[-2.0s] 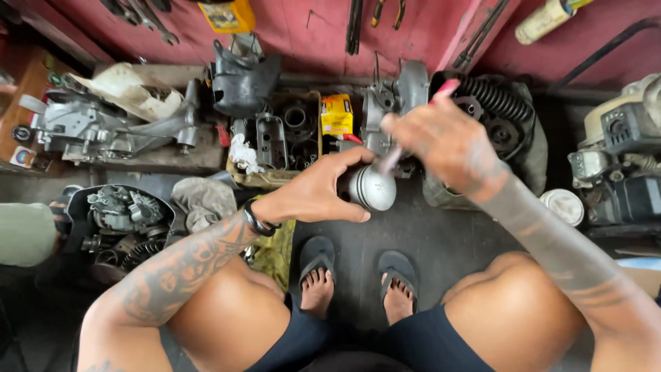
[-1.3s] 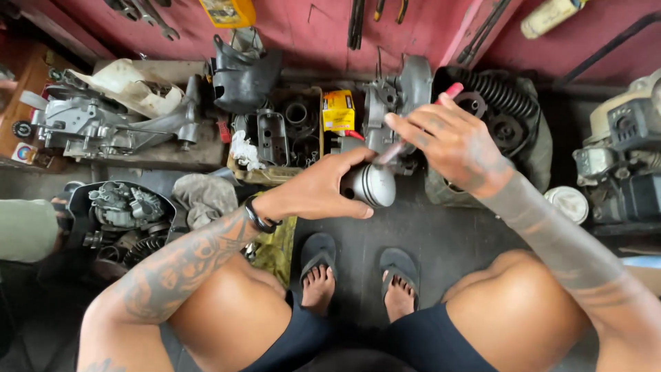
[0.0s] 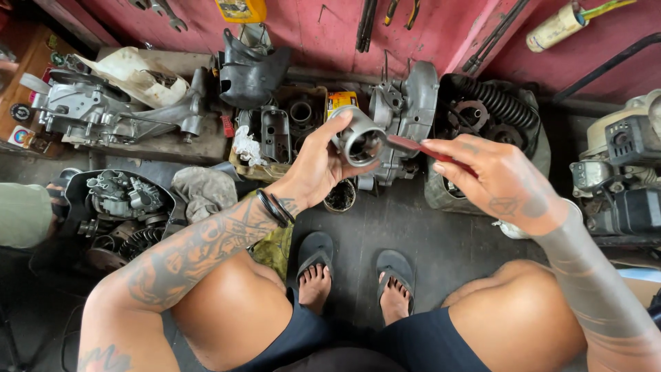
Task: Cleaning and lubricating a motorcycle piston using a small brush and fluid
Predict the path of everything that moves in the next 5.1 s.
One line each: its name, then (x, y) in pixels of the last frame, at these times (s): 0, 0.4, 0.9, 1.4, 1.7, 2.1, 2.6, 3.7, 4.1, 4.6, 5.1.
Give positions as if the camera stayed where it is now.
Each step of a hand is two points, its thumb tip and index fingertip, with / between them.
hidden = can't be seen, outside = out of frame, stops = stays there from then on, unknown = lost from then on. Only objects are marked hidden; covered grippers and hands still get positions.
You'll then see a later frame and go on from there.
silver metal piston: (357, 137) (363, 140) (369, 149) (364, 149) (373, 154) (369, 151) (368, 148) (367, 141) (373, 139) (366, 137) (358, 134)
red toothbrush: (434, 154) (418, 159) (402, 164) (401, 159) (403, 160) (400, 159) (407, 158) (417, 162) (394, 158) (386, 161) (406, 165)
left hand: (349, 116)/(364, 123) (361, 121)/(371, 129) (381, 133)/(369, 138) (378, 131)/(364, 136) (389, 137)/(373, 141) (385, 140)/(368, 135) (391, 135)/(370, 131) (383, 124)/(365, 124) (382, 118)/(377, 124) (377, 126)/(363, 118) (353, 117)/(367, 104)
right hand: (439, 168)/(428, 143) (447, 178)/(422, 151) (412, 173)/(399, 164) (436, 178)/(412, 163) (437, 182)/(406, 162) (440, 183)/(411, 162) (445, 185)/(410, 158) (452, 189)/(426, 172) (426, 181)/(397, 163) (429, 182)/(400, 168) (441, 190)/(417, 168)

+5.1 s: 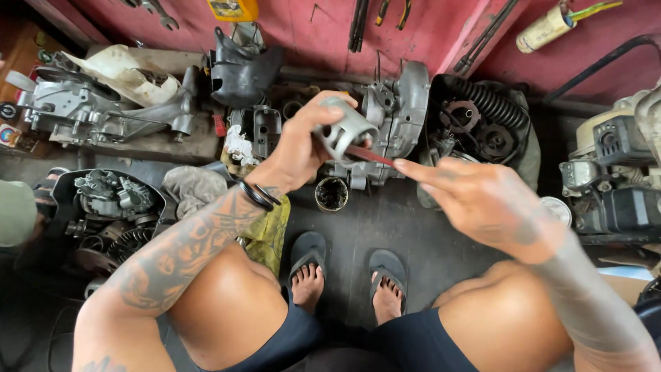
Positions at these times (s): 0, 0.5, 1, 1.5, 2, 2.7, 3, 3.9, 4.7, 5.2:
silver metal piston: (345, 132) (331, 123) (338, 129) (341, 128) (352, 145) (347, 136) (344, 135) (343, 141) (349, 150) (356, 153)
red toothbrush: (393, 163) (412, 158) (396, 158) (381, 154) (369, 160) (412, 140) (406, 147) (397, 159) (415, 157) (422, 152)
left hand: (339, 115)/(354, 102) (323, 101)/(328, 102) (337, 100)/(342, 102) (341, 110)/(342, 103) (350, 120)/(352, 122) (348, 116)/(349, 114) (339, 113)/(342, 116) (344, 117)/(349, 120) (346, 117)/(351, 160) (351, 122)/(353, 166)
right hand: (427, 189)/(403, 166) (449, 185)/(421, 158) (431, 188)/(403, 159) (415, 183)/(388, 154) (412, 184)/(373, 160) (443, 160)/(414, 142) (436, 166)/(415, 142) (429, 181)/(403, 157) (449, 169)/(421, 152) (457, 154)/(425, 148)

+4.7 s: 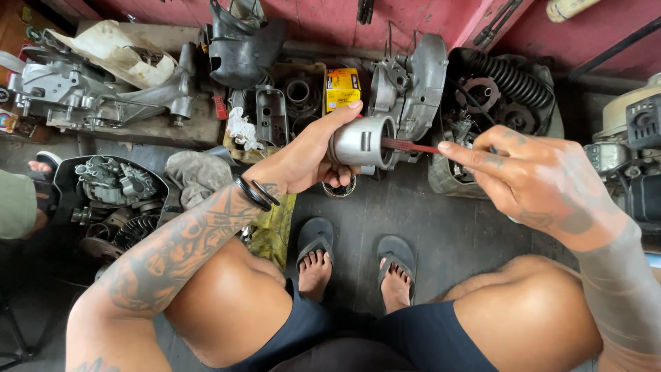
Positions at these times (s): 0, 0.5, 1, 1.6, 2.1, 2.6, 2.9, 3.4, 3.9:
silver metal piston: (362, 142) (369, 145) (369, 133) (387, 132) (383, 133) (393, 135) (396, 142) (398, 156) (394, 140)
red toothbrush: (436, 150) (444, 144) (440, 137) (428, 124) (452, 135) (436, 127) (446, 133) (442, 148) (453, 140)
left hand: (358, 105)/(364, 153) (365, 111)/(366, 160) (359, 110)/(368, 145) (374, 129)/(372, 132) (364, 133)/(374, 135) (373, 127)/(375, 137) (385, 159)/(382, 133) (400, 193)/(398, 126) (383, 152)/(405, 126)
right hand: (474, 163)/(444, 145) (486, 147)/(448, 140) (490, 156)/(446, 136) (477, 156)/(435, 124) (487, 146)/(460, 132) (489, 151)/(443, 127) (469, 149)/(452, 124) (449, 154)/(434, 139) (466, 151)/(452, 141)

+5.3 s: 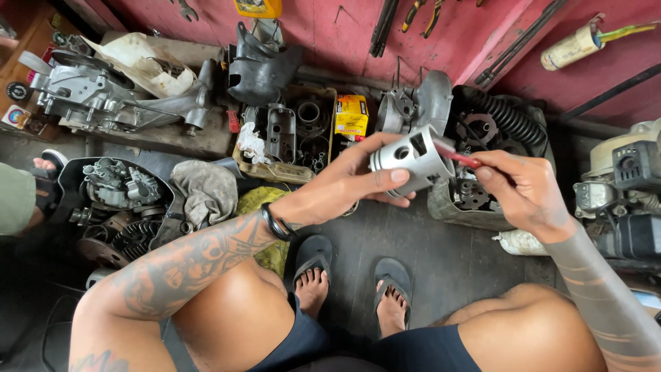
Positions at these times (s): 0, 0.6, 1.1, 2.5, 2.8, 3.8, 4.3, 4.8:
silver metal piston: (411, 162) (408, 159) (406, 157) (411, 174) (412, 185) (417, 197) (420, 201) (416, 196)
red toothbrush: (470, 162) (468, 167) (464, 164) (481, 174) (467, 195) (454, 185) stops
left hand: (402, 174)/(414, 148) (404, 181)/(409, 143) (399, 176)/(403, 147) (406, 203)/(418, 146) (398, 215)/(426, 161) (391, 214)/(434, 179) (391, 217)/(437, 182) (388, 217)/(433, 175)
right hand: (481, 169)/(470, 158) (476, 175)/(465, 167) (473, 173)/(460, 168) (492, 177)/(477, 194) (474, 186)/(487, 206) (454, 178)/(458, 182) (454, 181)/(458, 191) (455, 177)/(458, 184)

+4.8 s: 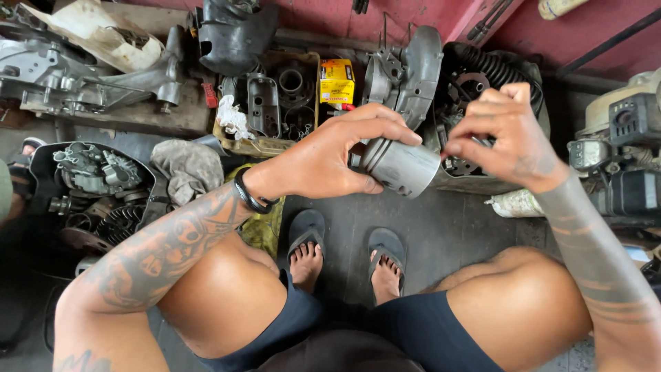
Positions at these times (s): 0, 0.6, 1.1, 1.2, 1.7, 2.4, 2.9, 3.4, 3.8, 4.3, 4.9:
silver metal piston: (402, 166) (400, 166) (375, 122) (374, 125) (374, 122) (380, 123) (374, 114) (367, 104) (371, 115) (369, 122) (378, 123)
red toothbrush: (445, 155) (444, 153) (498, 111) (492, 116) (460, 154) (430, 163) (433, 160) (415, 145) (411, 142) (411, 144) (420, 136)
left hand: (373, 191)/(419, 142) (375, 192)/(416, 141) (370, 160)/(383, 88) (373, 160)/(388, 91) (365, 140)/(385, 90) (385, 149)/(383, 93) (349, 122)/(375, 89) (341, 106)/(361, 109) (340, 114)/(369, 131) (337, 118)/(360, 143) (350, 123)/(368, 139)
right hand: (445, 143)/(448, 150) (444, 146)/(453, 140) (514, 107)/(495, 120) (508, 117)/(494, 128) (471, 171)/(465, 172) (433, 177)/(431, 176) (440, 175)/(434, 172) (419, 160)/(412, 151) (412, 154)/(406, 144) (413, 155)/(404, 148) (418, 149)/(413, 138)

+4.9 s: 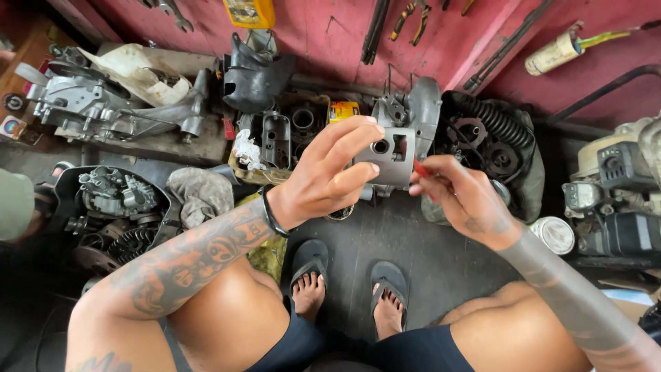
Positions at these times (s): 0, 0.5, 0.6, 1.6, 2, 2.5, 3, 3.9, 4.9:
silver metal piston: (385, 157) (369, 153) (369, 158) (374, 189) (375, 192) (375, 192) (367, 154) (362, 155) (367, 171)
red toothbrush: (421, 170) (444, 162) (454, 162) (441, 186) (440, 180) (434, 183) (470, 157) (446, 170) (465, 169)
left hand: (361, 156)/(376, 170) (370, 184)/(364, 127) (368, 188)/(369, 135) (384, 156)/(364, 176) (382, 155)/(371, 188) (382, 156)/(369, 186) (354, 131)/(375, 153) (348, 138)/(370, 143) (360, 152)/(380, 155)
right hand: (420, 182)/(415, 171) (457, 172)/(447, 164) (465, 170)/(455, 161) (451, 179)/(433, 178) (452, 165)/(444, 173) (459, 164)/(438, 174) (486, 156)/(482, 149) (462, 173)/(460, 163) (477, 166)/(483, 167)

